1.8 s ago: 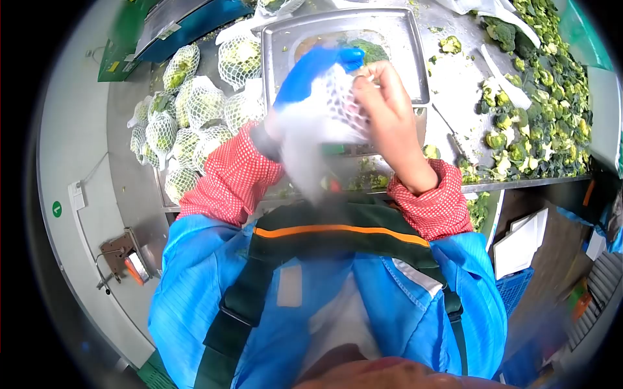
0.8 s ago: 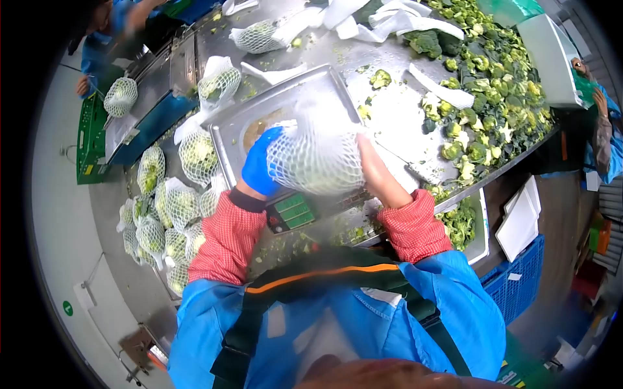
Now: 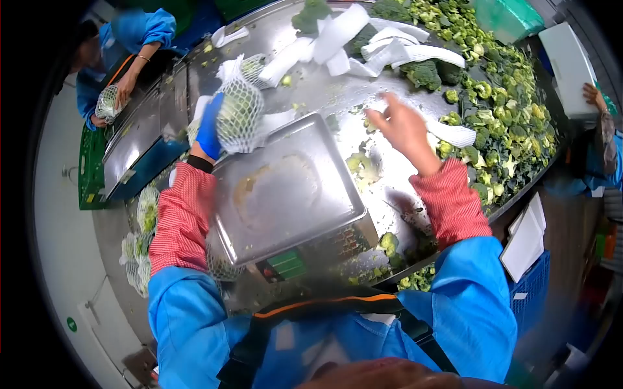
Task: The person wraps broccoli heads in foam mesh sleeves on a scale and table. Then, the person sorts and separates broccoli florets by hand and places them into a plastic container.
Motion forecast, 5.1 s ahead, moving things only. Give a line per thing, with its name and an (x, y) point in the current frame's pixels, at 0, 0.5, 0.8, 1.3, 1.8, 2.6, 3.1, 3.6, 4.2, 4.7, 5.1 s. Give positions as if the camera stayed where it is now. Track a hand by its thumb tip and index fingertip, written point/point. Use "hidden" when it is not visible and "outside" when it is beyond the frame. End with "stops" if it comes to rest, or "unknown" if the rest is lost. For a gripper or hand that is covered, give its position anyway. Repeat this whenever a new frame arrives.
broccoli head: (421, 74) (416, 69) (409, 95) (307, 189) (306, 182) (305, 170) (318, 219) (322, 262) (213, 121) (316, 11) (316, 11)
white foam mesh sleeve: hidden hidden hidden (242, 90) (276, 225) (333, 195) (317, 199) (321, 244) (217, 118) (312, 8) (312, 8)
flat white foam sleeve: (450, 133) (450, 133) (450, 133) (450, 133) (450, 133) (450, 133) (450, 133) (450, 133) (450, 133) (458, 135) (374, 66)
handful of broccoli florets: hidden hidden hidden hidden hidden hidden hidden hidden hidden (481, 159) (475, 177)
left hand: (221, 97)/(239, 93) (267, 110)/(280, 95) (255, 123)/(263, 123) (220, 79)/(221, 67) (270, 233)/(282, 198) (296, 206)/(293, 182) (276, 173)/(300, 174) (288, 235)/(303, 228) (192, 123)/(209, 113) (425, 134)/(449, 116) (375, 71)/(380, 46)
right hand: (367, 113)/(381, 99) (416, 77)/(430, 56) (430, 91)/(421, 97) (333, 177)/(351, 148) (296, 200)/(305, 196) (374, 211)/(368, 204) (371, 184)/(358, 185) (362, 248)/(338, 238) (432, 180)/(452, 161) (465, 160)/(478, 149) (470, 187)/(481, 172)

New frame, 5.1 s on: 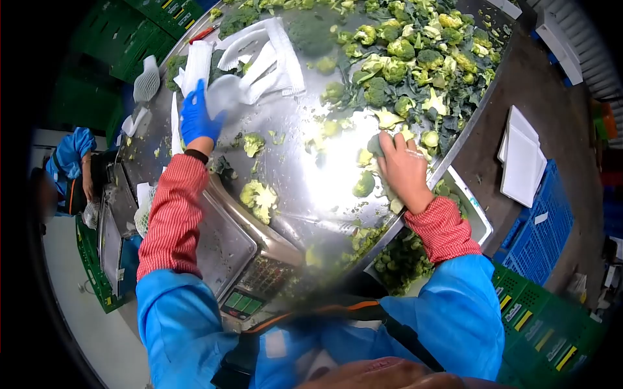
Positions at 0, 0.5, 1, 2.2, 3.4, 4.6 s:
flat white foam sleeve: (222, 95) (199, 119) (199, 119) (199, 119) hidden hidden
white container of florets: (414, 251) (414, 251) (414, 251) (428, 251) (424, 244) (424, 244)
flat white foam sleeve: hidden hidden hidden hidden (257, 253) (264, 220)
handful of broccoli florets: (382, 144) (364, 95) (466, 198) hidden hidden hidden
left hand: (218, 104)/(204, 81) (379, 167)/(351, 111) (436, 250)/(446, 201) (402, 243)/(405, 216) (304, 303)/(290, 298) (490, 246)/(485, 242)
right hand: (384, 157)/(385, 134) (362, 104)/(371, 87) (458, 201)/(469, 183) (395, 238)/(420, 218) (430, 315)/(432, 300) (522, 259)/(522, 255)

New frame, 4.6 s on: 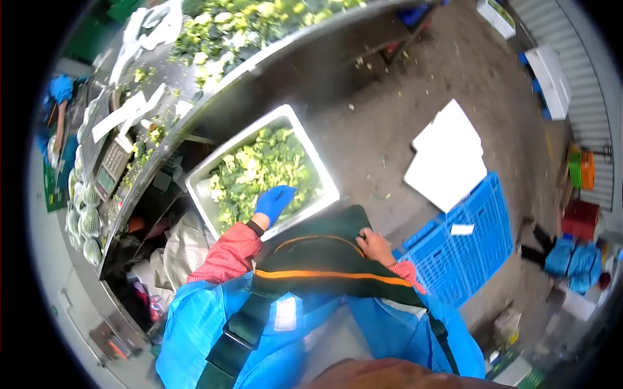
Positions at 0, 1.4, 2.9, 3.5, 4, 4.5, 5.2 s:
handful of broccoli florets: hidden outside outside (207, 91) hidden hidden hidden
handful of broccoli florets: hidden hidden hidden (201, 6) (199, 10) (188, 17) hidden
left hand: (291, 194)/(292, 191) (308, 4)/outside outside (203, 85)/(201, 106) (215, 24)/(180, 22) (194, 31)/(176, 36) (214, 157)/(196, 164)
right hand: (358, 239)/(363, 235) outside outside (212, 60)/(194, 64) (228, 15)/(214, 15) (188, 15)/(185, 23) (208, 47)/(189, 47)

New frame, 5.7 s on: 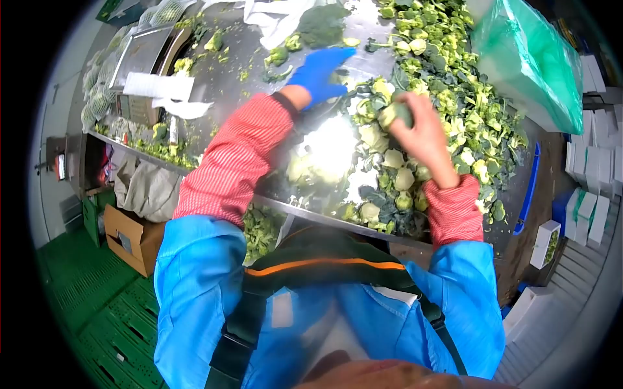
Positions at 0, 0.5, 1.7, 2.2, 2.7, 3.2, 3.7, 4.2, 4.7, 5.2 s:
handful of broccoli florets: (394, 117) (414, 87) hidden hidden hidden hidden hidden hidden hidden hidden
handful of broccoli florets: hidden hidden (451, 183) (462, 180) (467, 156) (394, 172) hidden hidden hidden hidden
handful of broccoli florets: hidden hidden hidden hidden hidden (460, 205) (460, 205) (456, 202) (485, 215) (500, 200)
left hand: (345, 88)/(352, 53) (350, 94)/(354, 70) (259, 169)/(263, 141) (381, 116)/(400, 100) (441, 126)/(462, 115) (393, 174)/(417, 145) (268, 197)/(272, 189) (458, 170)/(480, 161) (482, 166)/(489, 156) (490, 177)/(496, 171)
right hand: (396, 121)/(399, 99) (418, 97)/(418, 74) (388, 142)/(391, 136) (454, 190)/(466, 170) (461, 162)/(475, 148) (394, 186)/(412, 152) (412, 192)/(419, 186) (458, 215)/(474, 204) (491, 222)/(503, 211) (499, 211)/(512, 198)

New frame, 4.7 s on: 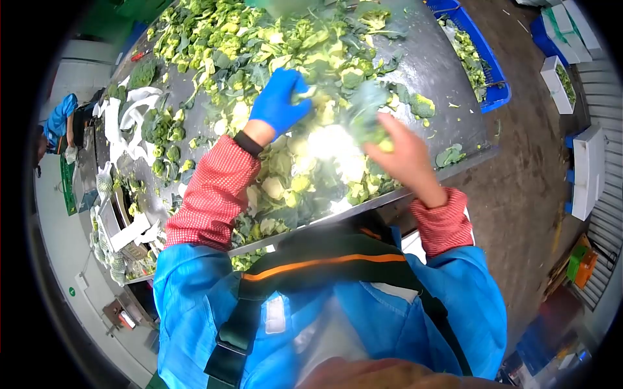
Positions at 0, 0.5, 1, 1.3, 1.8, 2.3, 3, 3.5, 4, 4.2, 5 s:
handful of broccoli florets: (375, 134) (422, 89) (398, 71) (383, 161) (386, 147) (235, 232) hidden hidden hidden hidden hidden
left hand: (307, 100)/(304, 83) (364, 86)/(371, 71) (272, 120)/(276, 90) (323, 133)/(342, 105) (337, 162)/(337, 130) (213, 270)/(215, 227) (254, 247)/(256, 235) (301, 199)/(305, 177) (197, 254)/(198, 254) (223, 139)/(217, 105) (255, 83)/(254, 61)
right hand: (370, 143)/(379, 115) (422, 105)/(427, 75) (392, 89)/(404, 66) (378, 182)/(391, 154) (390, 157)/(392, 140) (243, 234)/(236, 213) (300, 195)/(293, 180) (342, 197)/(349, 178) (231, 186)/(222, 149) (321, 75)/(332, 48) (366, 19)/outside

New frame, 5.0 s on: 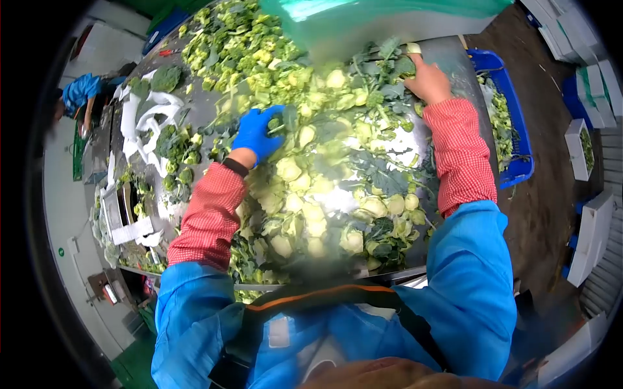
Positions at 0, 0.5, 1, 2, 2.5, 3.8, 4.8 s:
handful of broccoli florets: (401, 66) (364, 133) (184, 300) hidden hidden hidden hidden
handful of broccoli florets: hidden hidden hidden hidden hidden (231, 96) (167, 228)
left hand: (280, 135)/(282, 110) (221, 151)/(226, 134) (190, 304)/(187, 294) (368, 171)/(369, 136) (267, 117)/(250, 81) (236, 111)/(205, 92) (185, 239)/(163, 212)
right hand: (410, 82)/(412, 54) (377, 141)/(372, 128) (194, 308)/(184, 283) (386, 197)/(386, 176) (334, 179)/(340, 150) (237, 103)/(233, 83) (165, 222)/(152, 213)

